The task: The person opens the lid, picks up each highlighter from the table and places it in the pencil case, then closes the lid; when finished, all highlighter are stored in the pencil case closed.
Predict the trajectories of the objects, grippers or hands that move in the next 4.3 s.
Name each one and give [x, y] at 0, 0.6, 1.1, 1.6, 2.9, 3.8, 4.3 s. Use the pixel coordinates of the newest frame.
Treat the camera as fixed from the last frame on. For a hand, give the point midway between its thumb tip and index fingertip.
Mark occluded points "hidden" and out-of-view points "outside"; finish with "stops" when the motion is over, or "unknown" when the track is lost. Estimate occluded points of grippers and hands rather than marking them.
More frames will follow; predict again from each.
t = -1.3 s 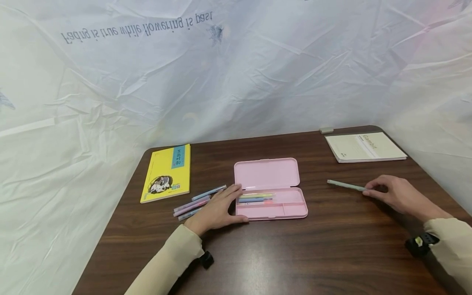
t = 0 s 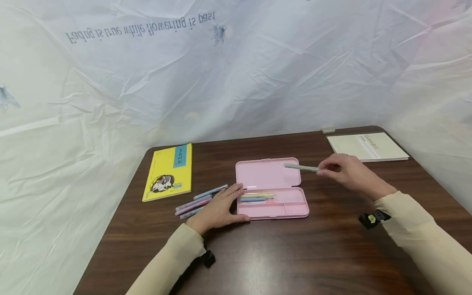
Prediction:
green highlighter: [303, 167] [283, 173] [271, 180] [260, 189] [257, 193] stops
right hand: [322, 173] [301, 178] [288, 184] [278, 191] [271, 198] [285, 194] [300, 198]

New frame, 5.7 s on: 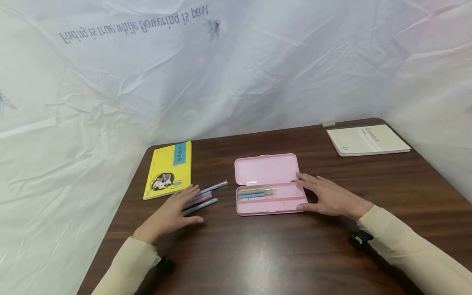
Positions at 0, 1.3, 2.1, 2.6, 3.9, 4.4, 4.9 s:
blue highlighter: [200, 206] [200, 206] [201, 205] [198, 194] [250, 187] [258, 192] [260, 193]
left hand: [202, 206] [186, 218] [185, 216] [185, 204] [237, 192] [245, 196] [247, 198]

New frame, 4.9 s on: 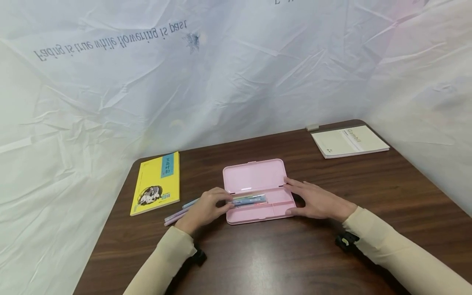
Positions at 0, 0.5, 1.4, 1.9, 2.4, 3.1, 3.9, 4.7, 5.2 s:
pink highlighter: [178, 218] [178, 218] [178, 218] [178, 218] [178, 218] [178, 218] [182, 215] [182, 215] [182, 203]
left hand: [235, 206] [235, 206] [232, 206] [206, 203] [177, 213] [166, 226] [168, 226] [166, 226] [165, 216]

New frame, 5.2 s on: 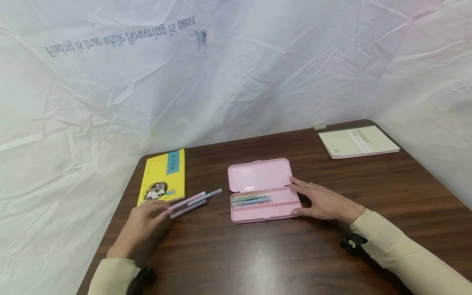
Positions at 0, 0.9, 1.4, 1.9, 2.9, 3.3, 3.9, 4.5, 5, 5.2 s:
pink highlighter: [187, 201] [231, 199] [250, 206] [254, 207] [255, 209] stops
left hand: [170, 212] [213, 207] [233, 212] [239, 213] [239, 215] [239, 215] [202, 205] [171, 210] [176, 215] [177, 215]

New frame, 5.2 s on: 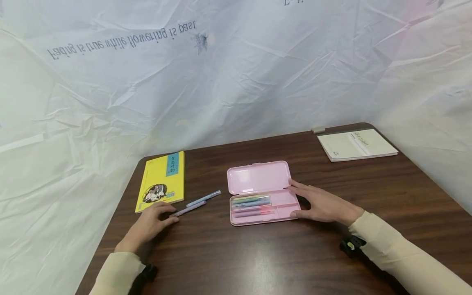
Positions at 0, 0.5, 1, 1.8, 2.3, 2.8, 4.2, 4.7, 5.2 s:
purple highlighter: [187, 210] [188, 210] [187, 210] [191, 198] [203, 193] [226, 191] [258, 216] stops
left hand: [177, 217] [176, 218] [177, 218] [178, 209] [187, 204] [209, 201] [243, 221] stops

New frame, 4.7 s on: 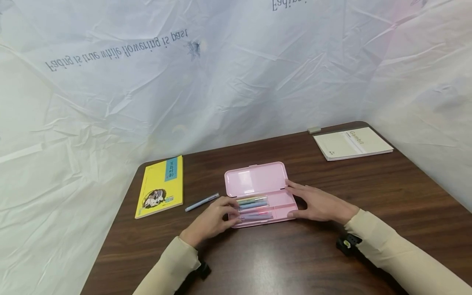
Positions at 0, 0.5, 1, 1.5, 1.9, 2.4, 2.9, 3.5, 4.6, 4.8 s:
blue highlighter: [202, 202] [202, 202] [202, 202] [202, 202] [202, 202] [202, 202] [202, 202] [203, 202] [207, 190] [216, 190]
left hand: [240, 223] [240, 224] [233, 218] [199, 207] [184, 209] [187, 211] [188, 213] [189, 213] [192, 202] [202, 200]

